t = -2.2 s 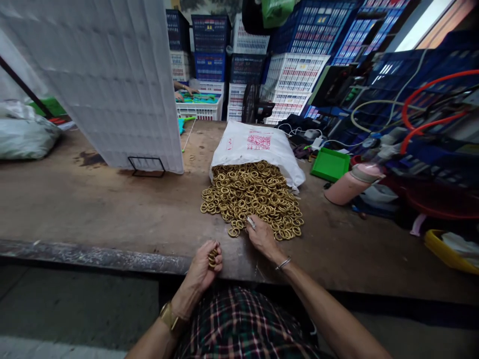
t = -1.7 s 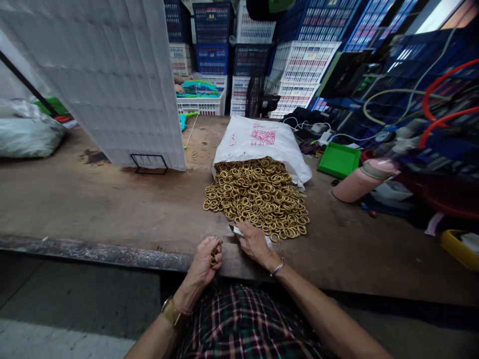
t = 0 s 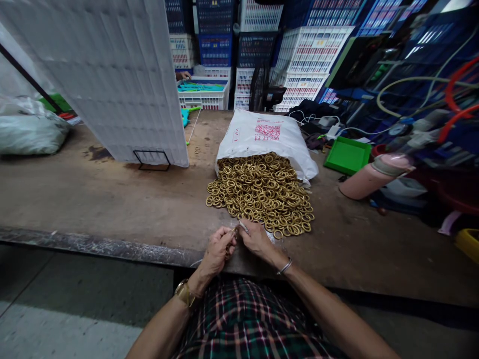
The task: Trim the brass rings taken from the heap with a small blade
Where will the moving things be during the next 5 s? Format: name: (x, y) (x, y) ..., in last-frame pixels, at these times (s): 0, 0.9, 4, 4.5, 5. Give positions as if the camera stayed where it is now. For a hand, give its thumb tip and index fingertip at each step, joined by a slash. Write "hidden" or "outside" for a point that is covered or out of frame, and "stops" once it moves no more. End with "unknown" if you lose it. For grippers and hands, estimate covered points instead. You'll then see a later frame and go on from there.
small blade with white handle: (244, 228) (235, 233) hidden hidden hidden
right hand: (241, 229)/(239, 234) (242, 239)/(235, 238) unknown

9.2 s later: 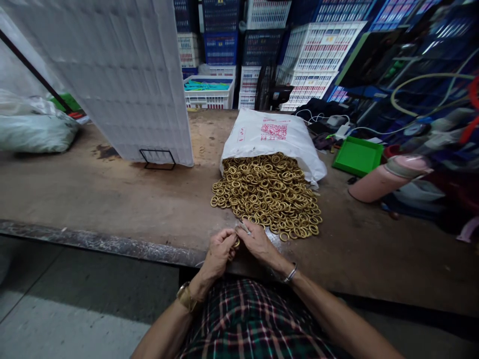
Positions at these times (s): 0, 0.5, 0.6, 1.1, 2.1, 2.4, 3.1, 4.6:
small blade with white handle: (245, 228) (249, 228) (240, 236) (239, 236) (254, 228) (269, 225) (254, 220) (255, 234)
left hand: (238, 233)/(239, 237) (236, 234)/(235, 240) (235, 233)/(235, 237) (236, 234)/(233, 239) (225, 260)/(228, 261) (234, 262)/(238, 257) (238, 284)/(241, 274) (244, 243)/(243, 248)
right hand: (238, 228)/(242, 236) (244, 229)/(242, 235) (247, 241)/(241, 242) (247, 239)/(241, 238) (253, 231)/(252, 234) (262, 224)/(260, 228) (257, 224)/(253, 223) (244, 237)/(245, 243)

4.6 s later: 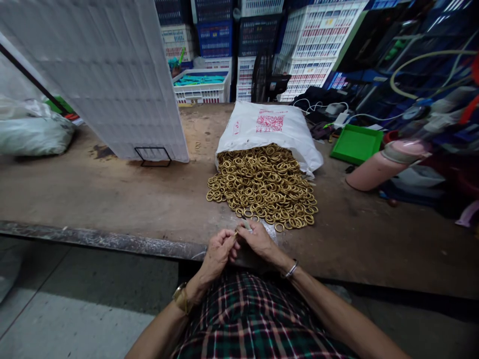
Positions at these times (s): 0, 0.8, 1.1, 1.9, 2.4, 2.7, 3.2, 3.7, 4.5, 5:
small blade with white handle: (249, 225) (238, 235) (234, 235) (240, 211) (242, 225) (241, 221) (243, 224) (233, 234) (244, 222) (245, 212)
brass ring: (237, 233) (233, 234) (230, 234) (223, 246) hidden hidden hidden hidden hidden hidden
handful of brass rings: hidden hidden hidden hidden hidden hidden hidden hidden (220, 253) (219, 243)
left hand: (237, 235)/(237, 240) (235, 233)/(234, 240) (232, 237)/(233, 246) (225, 232)/(223, 241) (229, 228)/(229, 234) (233, 231)/(232, 238) (232, 234)/(230, 239) (227, 231)/(226, 236) (227, 234)/(227, 239) (221, 233)/(222, 237)
right hand: (239, 229)/(239, 235) (244, 241)/(238, 242) (241, 238)/(236, 236) (244, 215)/(240, 212) (233, 225)/(234, 232) (233, 225)/(238, 238) (234, 225)/(236, 232) (240, 241)/(234, 240) (248, 226)/(244, 223) (250, 214)/(248, 213)

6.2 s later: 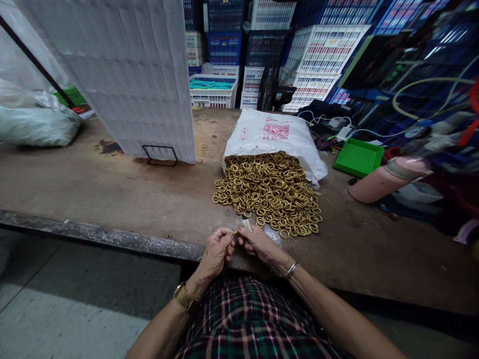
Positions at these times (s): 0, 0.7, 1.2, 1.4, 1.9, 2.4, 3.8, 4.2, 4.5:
small blade with white handle: (247, 223) (247, 224) (246, 225) (245, 225) (238, 238) (237, 238) (243, 223) (243, 227) (247, 223)
handful of brass rings: (228, 250) (230, 254) (230, 253) (229, 253) (230, 251) (230, 251) (218, 252) hidden hidden
left hand: (235, 233)/(233, 236) (237, 237)/(235, 241) (236, 237)/(235, 241) (236, 236)/(236, 240) (235, 236)/(232, 242) (233, 237)/(230, 245) (224, 233)/(222, 241) (237, 231)/(235, 235) (240, 228)/(238, 236)
right hand: (238, 226)/(239, 237) (238, 229)/(242, 239) (237, 229)/(240, 238) (237, 230)/(239, 237) (245, 245)/(238, 244) (244, 246)/(237, 242) (244, 227)/(245, 224) (242, 230)/(240, 232) (240, 226)/(239, 229)

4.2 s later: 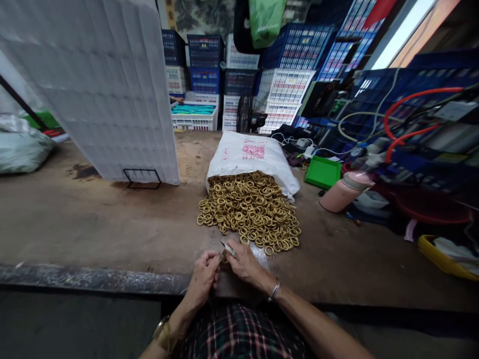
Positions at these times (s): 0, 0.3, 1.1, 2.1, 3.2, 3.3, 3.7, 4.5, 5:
small blade with white handle: (228, 248) (231, 244) (239, 243) (230, 261) (221, 231) (222, 231) (235, 244) stops
handful of brass rings: hidden hidden hidden (222, 283) (213, 284) (213, 280) (212, 276) (218, 281) (217, 281)
left hand: (221, 254)/(220, 258) (224, 251)/(224, 259) (233, 256)/(231, 261) (227, 258)/(225, 265) (218, 262)/(218, 263) (216, 262)/(218, 258) (218, 253)/(217, 257) (224, 256)/(225, 263) (224, 257)/(223, 264)
right hand: (228, 252)/(226, 254) (225, 248)/(224, 252) (230, 249)/(231, 254) (235, 267)/(230, 269) (225, 234)/(227, 231) (228, 234)/(226, 233) (229, 247)/(228, 253) (226, 253)/(228, 262) (230, 250)/(227, 258)

